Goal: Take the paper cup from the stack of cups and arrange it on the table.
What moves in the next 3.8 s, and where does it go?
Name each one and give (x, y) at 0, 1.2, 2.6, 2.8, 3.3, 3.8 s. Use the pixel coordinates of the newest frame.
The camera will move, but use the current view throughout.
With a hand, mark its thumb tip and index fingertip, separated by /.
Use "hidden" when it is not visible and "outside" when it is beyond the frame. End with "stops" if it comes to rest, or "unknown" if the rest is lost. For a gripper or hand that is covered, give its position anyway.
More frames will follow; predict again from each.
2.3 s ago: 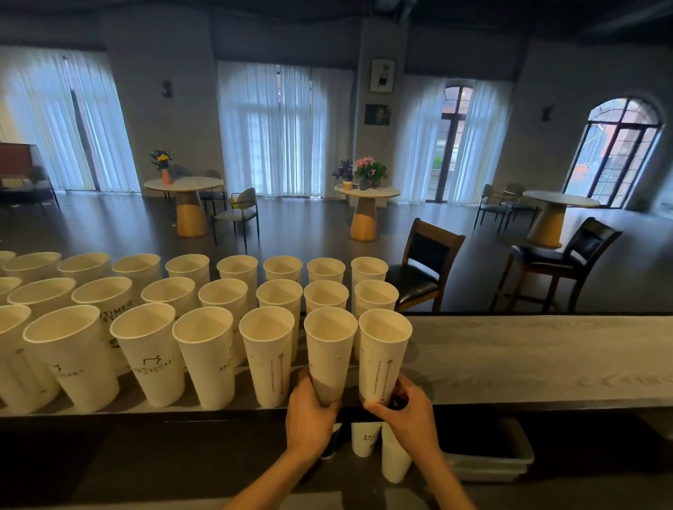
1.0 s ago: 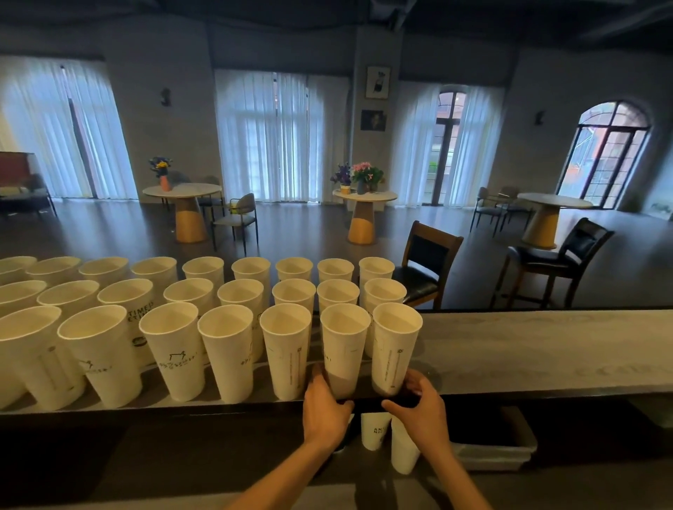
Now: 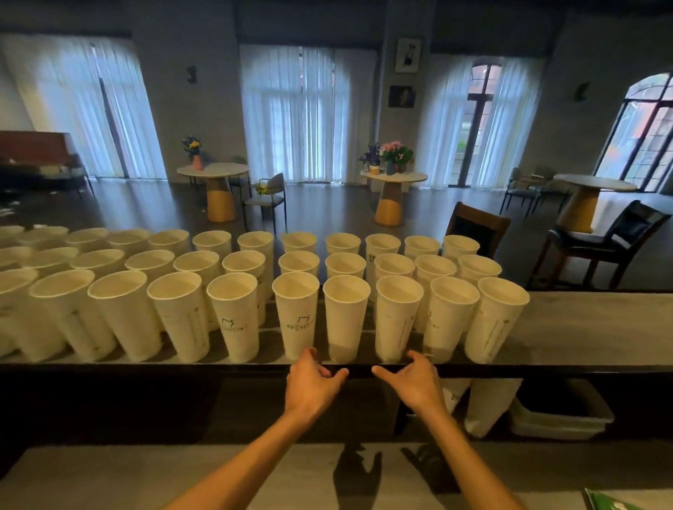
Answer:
left hand: (343, 369)/(316, 346) (360, 358)/(332, 338) (247, 365)/(222, 347) (250, 358)/(225, 340) (250, 358)/(229, 337) (249, 357)/(229, 334)
right hand: (371, 365)/(409, 350) (379, 361)/(395, 353) (274, 359)/(322, 345) (278, 361)/(321, 343) (279, 355)/(315, 338) (275, 357)/(309, 339)

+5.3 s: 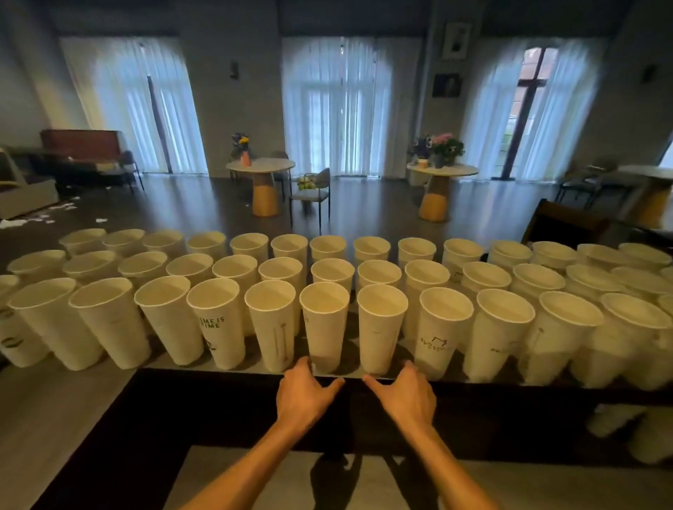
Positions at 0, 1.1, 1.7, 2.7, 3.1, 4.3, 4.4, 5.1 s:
white paper cup: (380, 328) (387, 330) (397, 331) stops
white paper cup: (325, 326) (334, 327) (343, 322) stops
white paper cup with dark lettering: (219, 322) (219, 322) (219, 322) (223, 320) (233, 321) (239, 322) stops
left hand: (343, 376)/(316, 357) (342, 375)/(315, 352) (290, 386)/(285, 385) (240, 361)/(223, 342) (242, 365)/(227, 344) (112, 375)/(98, 362) (118, 371)/(103, 355) (129, 362)/(121, 350)
right hand: (367, 371)/(406, 361) (365, 375)/(399, 361) (308, 393)/(322, 382) (255, 369)/(292, 352) (260, 365)/(286, 359) (149, 369)/(188, 356) (151, 366)/(188, 352) (158, 365)/(192, 346)

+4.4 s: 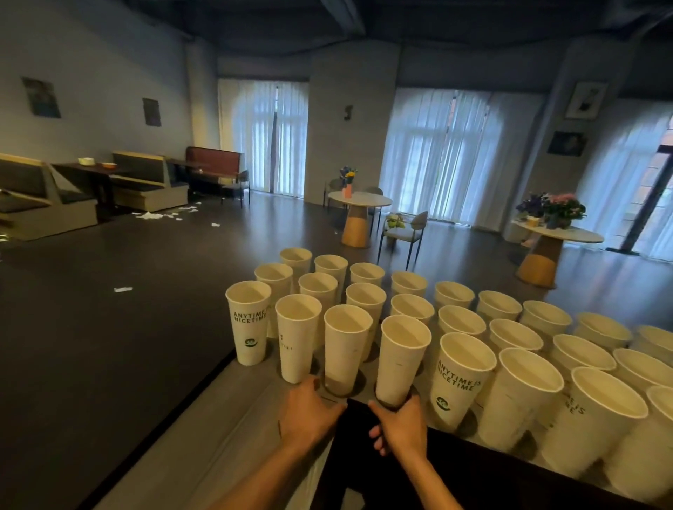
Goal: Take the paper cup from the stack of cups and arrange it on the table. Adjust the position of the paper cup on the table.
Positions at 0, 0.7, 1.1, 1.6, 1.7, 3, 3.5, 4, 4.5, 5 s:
left hand: (350, 404)/(324, 380) (353, 395)/(333, 377) (347, 399)/(327, 377) (333, 408)/(332, 402) (343, 394)/(341, 389) (383, 300)/(378, 302) (381, 298)/(376, 299) (379, 299)/(373, 298) (413, 285)/(403, 276) (495, 329)/(480, 328)
right hand: (370, 405)/(397, 398) (375, 405)/(398, 392) (377, 415)/(401, 399) (375, 425)/(382, 434) (365, 413)/(371, 428) (410, 297)/(414, 287) (410, 295)/(415, 287) (408, 294)/(416, 284) (459, 285)/(476, 288) (512, 323)/(526, 322)

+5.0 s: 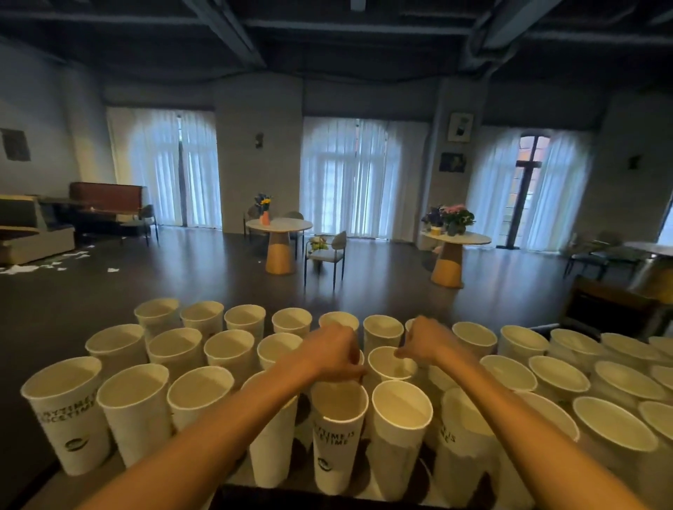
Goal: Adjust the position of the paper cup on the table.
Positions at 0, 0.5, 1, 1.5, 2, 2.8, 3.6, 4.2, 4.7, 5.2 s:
white paper cup with cat logo: hidden hidden hidden (592, 459) (592, 459) (592, 459) (592, 459) (517, 445) (522, 444) (640, 467)
white paper cup: (577, 450) (577, 450) (577, 450) (577, 450) (577, 450) (577, 450) (577, 450) (482, 446) (541, 455) (541, 455)
white paper cup: (347, 366) (350, 360) (345, 360) (330, 356) (330, 356) (330, 356) (330, 356) (330, 356) (330, 356) hidden
white paper cup: (454, 371) (454, 371) (454, 371) (454, 371) (460, 373) (448, 366) (466, 370) (469, 372) (469, 372) hidden
white paper cup: (507, 376) (507, 376) (507, 376) (507, 376) (507, 376) (491, 371) (507, 372) (505, 371) (505, 371) hidden
left hand: (369, 362)/(356, 362) (360, 355)/(358, 353) (361, 355)/(353, 349) (417, 360)/(416, 359) (448, 377)/(458, 369) (435, 366)/(439, 363) (467, 376)/(453, 369) (450, 384)/(452, 375) (459, 363)/(457, 355) (621, 403)/(607, 397)
right hand: (391, 348)/(405, 343) (391, 342)/(401, 332) (392, 343)/(402, 337) (476, 346)/(489, 357) (519, 353)/(521, 353) (488, 346)/(488, 343) (514, 362)/(534, 369) (515, 390)/(513, 387) (521, 382)/(536, 388) (658, 391)/(656, 388)

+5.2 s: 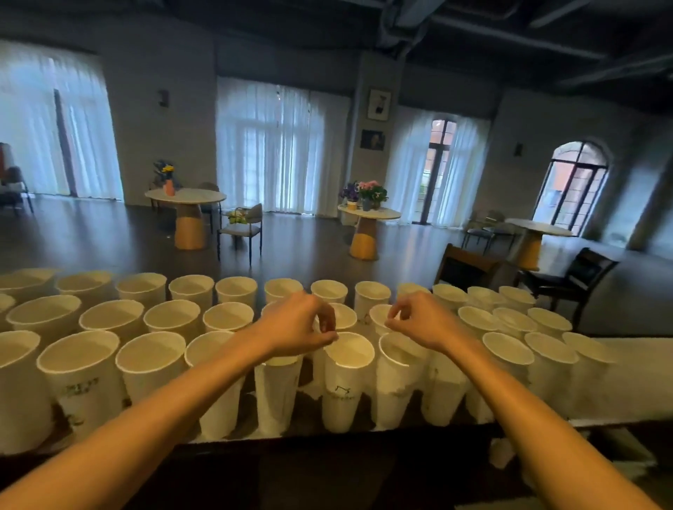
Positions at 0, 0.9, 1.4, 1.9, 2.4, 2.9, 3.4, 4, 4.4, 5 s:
white paper cup: (385, 319) (396, 321) (391, 320) (393, 318) (449, 315) stops
left hand: (341, 333)/(337, 329) (358, 370)/(360, 360) (390, 344)/(373, 335) (391, 332)/(373, 326) (469, 333)/(456, 330) (469, 307)/(467, 303) (481, 301)/(471, 295) (463, 299)/(461, 297) stops
right hand: (385, 321)/(388, 319) (409, 316)/(406, 315) (402, 316)/(404, 326) (407, 307)/(400, 301) (503, 321)/(494, 314) (576, 312)/(566, 311) (531, 305)/(530, 307) (500, 306)/(501, 303) stops

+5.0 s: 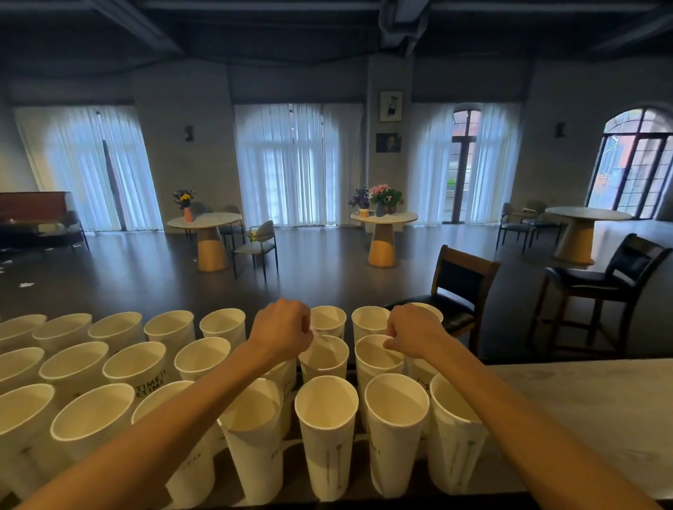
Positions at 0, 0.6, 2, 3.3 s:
white paper cup: (456, 433) (456, 433) (454, 431) (469, 424)
white paper cup: (395, 433) (395, 433) (397, 441) (340, 470)
left hand: (312, 325)/(310, 324) (265, 333)/(266, 330) (392, 424)/(400, 410) (239, 429)/(251, 417)
right hand: (376, 336)/(388, 332) (447, 334)/(466, 345) (449, 499)/(456, 440) outside/(484, 474)

